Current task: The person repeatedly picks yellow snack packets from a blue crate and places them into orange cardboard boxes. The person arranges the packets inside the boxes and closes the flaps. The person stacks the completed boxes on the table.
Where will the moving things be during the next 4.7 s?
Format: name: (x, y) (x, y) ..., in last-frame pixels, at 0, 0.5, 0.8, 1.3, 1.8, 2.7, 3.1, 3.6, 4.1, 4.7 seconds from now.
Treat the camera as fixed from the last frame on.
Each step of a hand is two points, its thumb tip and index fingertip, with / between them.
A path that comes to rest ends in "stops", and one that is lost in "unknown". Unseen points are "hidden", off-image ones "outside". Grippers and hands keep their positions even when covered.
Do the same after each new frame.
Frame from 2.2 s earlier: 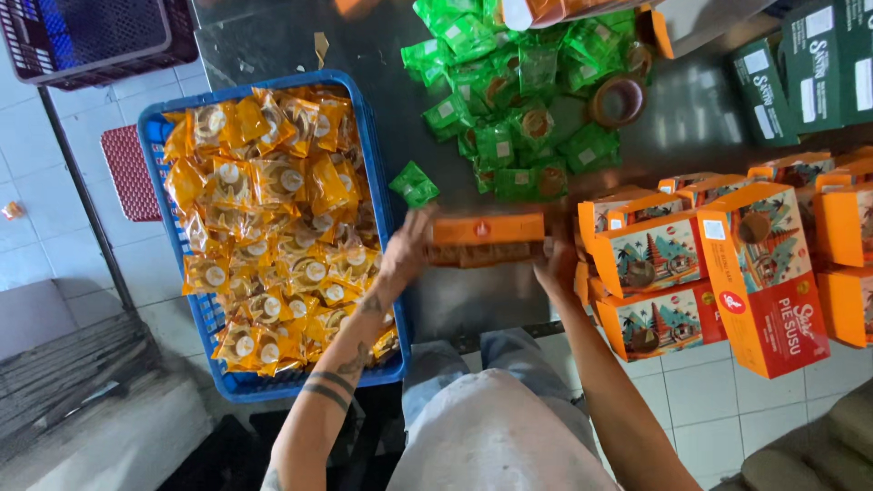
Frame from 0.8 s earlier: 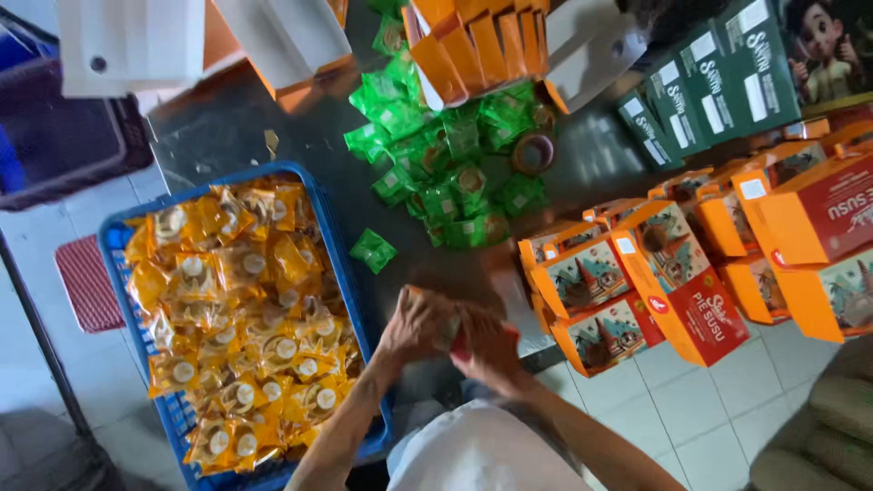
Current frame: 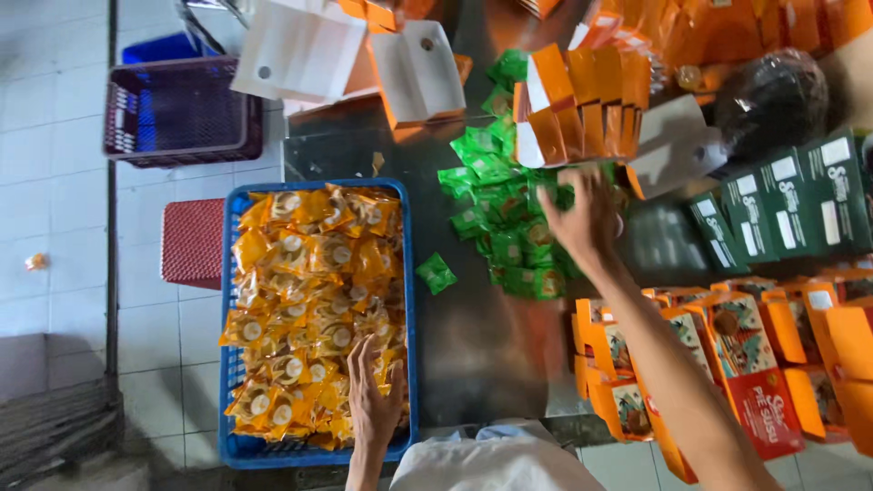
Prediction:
orange and red Pie Susu box: (580, 79) (492, 111) (520, 275) (503, 334) stops
bunch of yellow snack packets: hidden hidden hidden (341, 404) (274, 375) (285, 404) (273, 433) (272, 435) (138, 475) (244, 430)
left hand: (399, 369)/(376, 344) (375, 409)/(353, 389) (369, 408)/(347, 386) (297, 451)/(276, 440) (264, 407)/(243, 388) (260, 406)/(258, 389) (222, 423)/(274, 410) (231, 423)/(275, 414) (81, 475)/(141, 438) (183, 419)/(239, 406)
right hand: (541, 198)/(563, 189) (556, 108)/(526, 100) (461, 267)/(459, 276) (354, 389)/(349, 390) (295, 375)/(299, 376) (304, 416)/(309, 419) (277, 422)/(277, 415) (279, 390)/(285, 385) (284, 435)/(305, 393) (264, 405)/(259, 388)

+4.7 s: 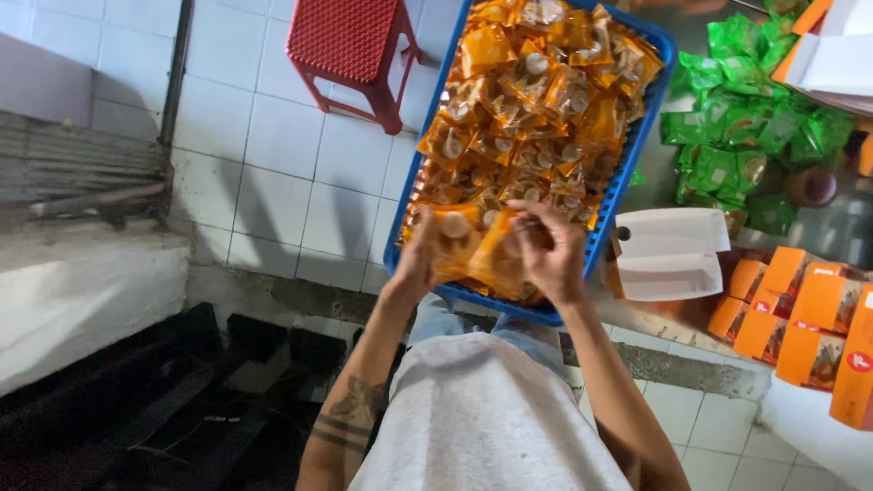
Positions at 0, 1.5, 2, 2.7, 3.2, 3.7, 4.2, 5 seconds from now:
bunch of yellow snack packets: (467, 245) (696, 269) (659, 268) (632, 272) stops
bunch of yellow snack packets: hidden hidden hidden hidden (486, 264) (408, 268) (395, 248) (518, 231)
left hand: (426, 210)/(462, 220) (711, 237)/(702, 251) (676, 247)/(657, 234) (571, 287)/(576, 268) (506, 295)/(505, 292) (390, 275)/(387, 276) (357, 265)/(379, 236) (484, 198)/(537, 191)
right hand: (512, 228)/(513, 209) (798, 268)/(768, 282) (675, 267)/(685, 260) (645, 261)/(658, 253) (499, 238)/(509, 221) (484, 221)/(484, 214) (432, 224)/(427, 219) (596, 268)/(591, 264)

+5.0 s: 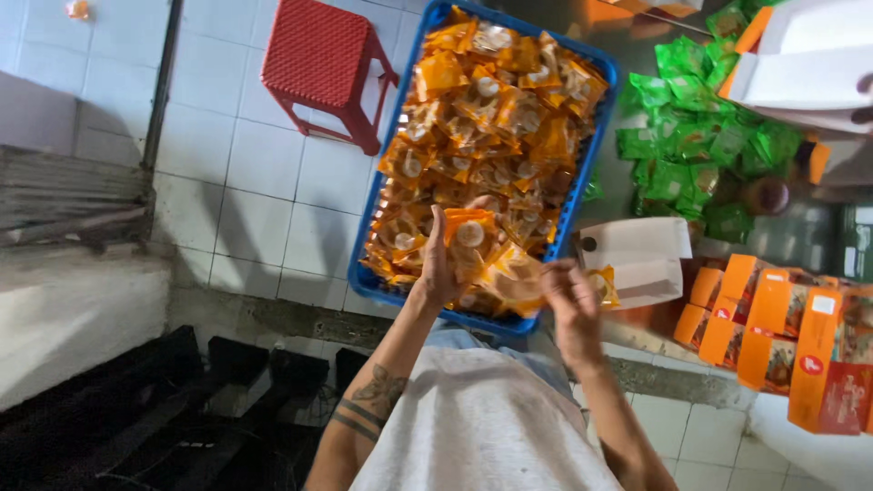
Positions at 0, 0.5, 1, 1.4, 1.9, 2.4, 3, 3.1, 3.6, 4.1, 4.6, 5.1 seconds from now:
bunch of yellow snack packets: (471, 243) (617, 286) (666, 277) (654, 267) (647, 250) (711, 259) (647, 273) (621, 283) (625, 275) stops
bunch of yellow snack packets: hidden hidden hidden hidden hidden hidden hidden hidden hidden (469, 268) (388, 295) (398, 279)
left hand: (436, 211)/(489, 205) (614, 240)/(673, 260) (682, 253)/(665, 270) (699, 225)/(688, 232) (670, 200)/(709, 205) (728, 205)/(750, 201) (628, 263)/(580, 261) (630, 272)/(592, 264) (551, 285)/(551, 264) (491, 302)/(494, 298) (376, 283)/(377, 275) (385, 256)/(409, 261)
right hand: (543, 277)/(539, 273) (733, 248)/(735, 226) (718, 255)/(710, 266) (709, 263)/(694, 262) (778, 241)/(758, 244) (804, 248)/(763, 234) (657, 271)/(678, 262) (637, 279)/(655, 266) (637, 272)/(647, 256) (484, 269)/(483, 248) (426, 253)/(439, 254) (480, 247)/(476, 247)

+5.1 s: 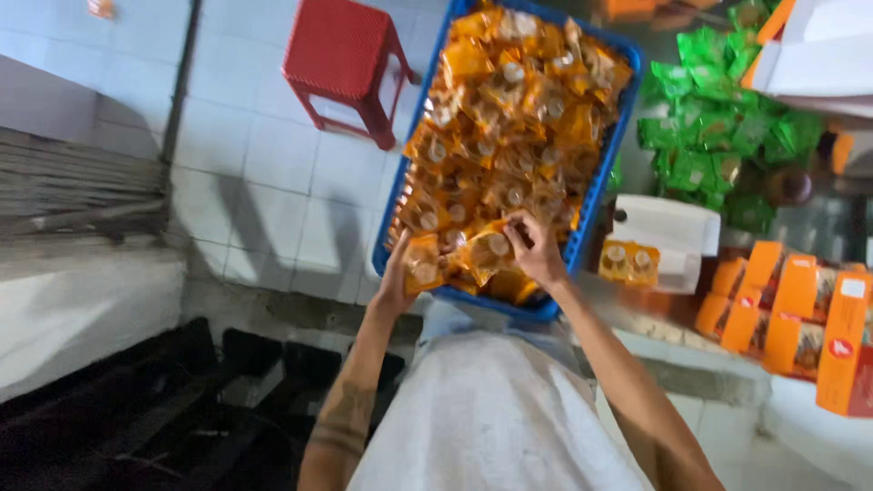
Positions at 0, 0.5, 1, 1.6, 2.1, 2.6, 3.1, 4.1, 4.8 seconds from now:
bunch of yellow snack packets: (426, 262) (553, 261) (679, 252) (707, 251) (699, 261) (708, 260) stops
left hand: (414, 239)/(436, 245) (535, 236)/(563, 268) (643, 237)/(640, 259) (687, 231)/(679, 219) (626, 226)/(587, 210) (607, 223)/(616, 198) (618, 224)/(627, 197) (618, 225)/(624, 194) (625, 222)/(633, 195)
right hand: (508, 231)/(504, 231) (541, 313)/(574, 229) (663, 260)/(670, 256) (666, 263)/(666, 262) (676, 263)/(693, 263) (682, 265)/(696, 256) (660, 280)/(681, 256) (657, 278)/(654, 259) (677, 266)/(679, 268)

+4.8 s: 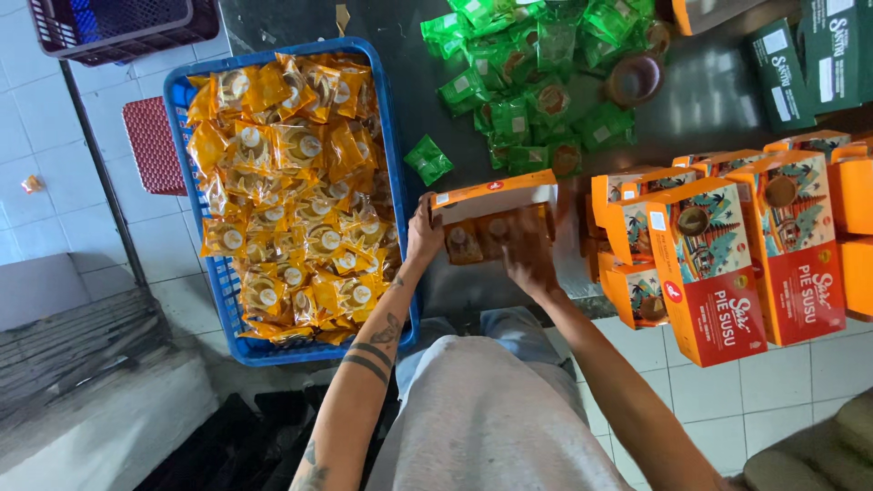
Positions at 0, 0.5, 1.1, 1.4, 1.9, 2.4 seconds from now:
orange and red Pie Susu box: (495, 218) (501, 228) (499, 224) (502, 221) (560, 276) (821, 207)
left hand: (443, 217)/(437, 187) (452, 229)/(457, 211) (496, 256)/(490, 204) (500, 248)/(492, 196) (417, 296)/(389, 225) (367, 296)/(338, 276)
right hand: (504, 243)/(508, 244) (556, 244)/(547, 218) (501, 251)/(530, 210) (503, 246)/(531, 206) (573, 307)/(570, 251) (654, 169)/(670, 115)

